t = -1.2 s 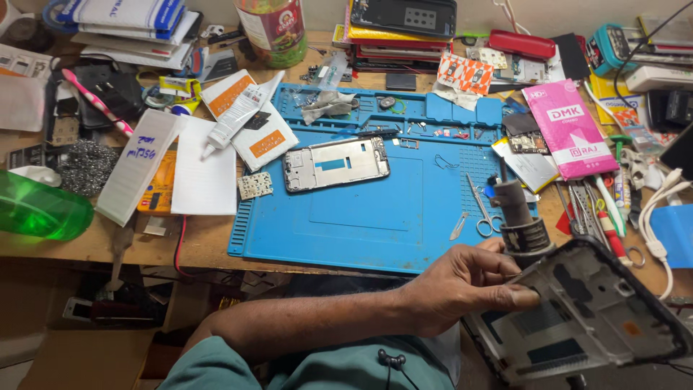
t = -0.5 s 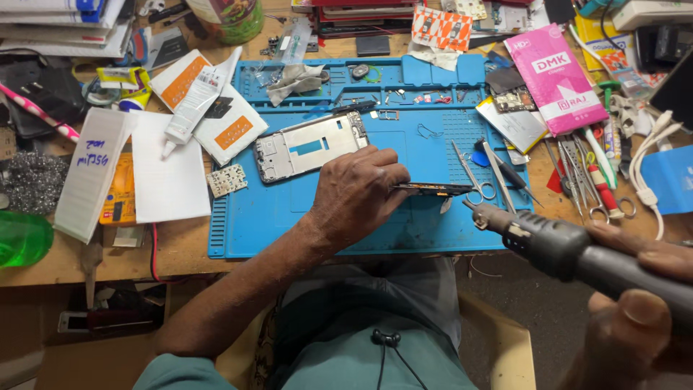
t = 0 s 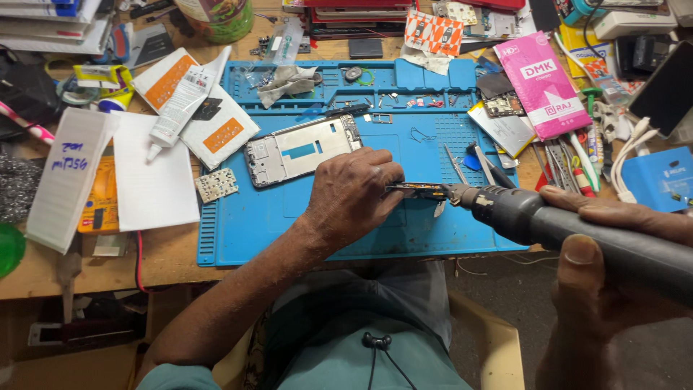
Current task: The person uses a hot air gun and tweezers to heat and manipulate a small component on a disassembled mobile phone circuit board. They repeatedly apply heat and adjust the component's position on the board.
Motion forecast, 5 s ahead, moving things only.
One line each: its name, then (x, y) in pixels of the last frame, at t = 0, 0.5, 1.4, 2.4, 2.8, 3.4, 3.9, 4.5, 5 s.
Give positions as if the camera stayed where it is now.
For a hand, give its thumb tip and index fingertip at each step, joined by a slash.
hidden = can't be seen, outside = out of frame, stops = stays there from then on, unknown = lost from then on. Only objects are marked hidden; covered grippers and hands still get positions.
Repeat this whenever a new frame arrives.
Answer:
black disassembled phone body: (409, 191) (411, 191) (410, 190) (409, 190) (412, 191) (421, 143) (410, 110) (413, 119) (413, 118)
hot air gun: (568, 230) (571, 229) (566, 226) (562, 223) (572, 219) (603, 97) outside outside outside
left hand: (404, 196)/(393, 186) (404, 198)/(394, 187) (405, 198)/(395, 186) (408, 198)/(393, 188) (407, 197)/(394, 187) (404, 145)/(393, 135) (396, 112)/(383, 104) (395, 122)/(385, 111) (396, 122)/(386, 110)
right hand: (576, 236)/(602, 221) (576, 229)/(604, 215) (574, 228)/(596, 211) (576, 221)/(600, 206) (591, 221)/(616, 204) (659, 53)/(676, 43) outside outside outside

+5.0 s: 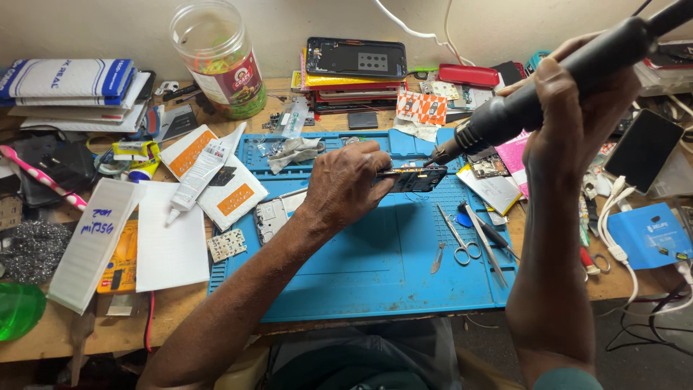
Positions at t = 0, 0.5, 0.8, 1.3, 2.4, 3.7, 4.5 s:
black disassembled phone body: (407, 179) (404, 175) (395, 165) (369, 170) (389, 202) (415, 229) (416, 228)
hot air gun: (547, 87) (535, 102) (538, 114) hidden hidden hidden hidden
metal tweezers: (485, 243) (485, 243) (485, 243) (485, 243) (485, 243) (486, 239) (475, 230)
left hand: (392, 182)/(383, 171) (390, 177)/(377, 167) (383, 167)/(367, 162) (358, 175)/(345, 164) (378, 207)/(365, 200) (404, 235)/(392, 227) (405, 237)/(393, 226)
right hand: (543, 73)/(571, 51) (545, 83)/(571, 67) (561, 96)/(618, 72) outside (639, 304)/(644, 275) (489, 246)/(490, 231) (454, 228)/(456, 217)

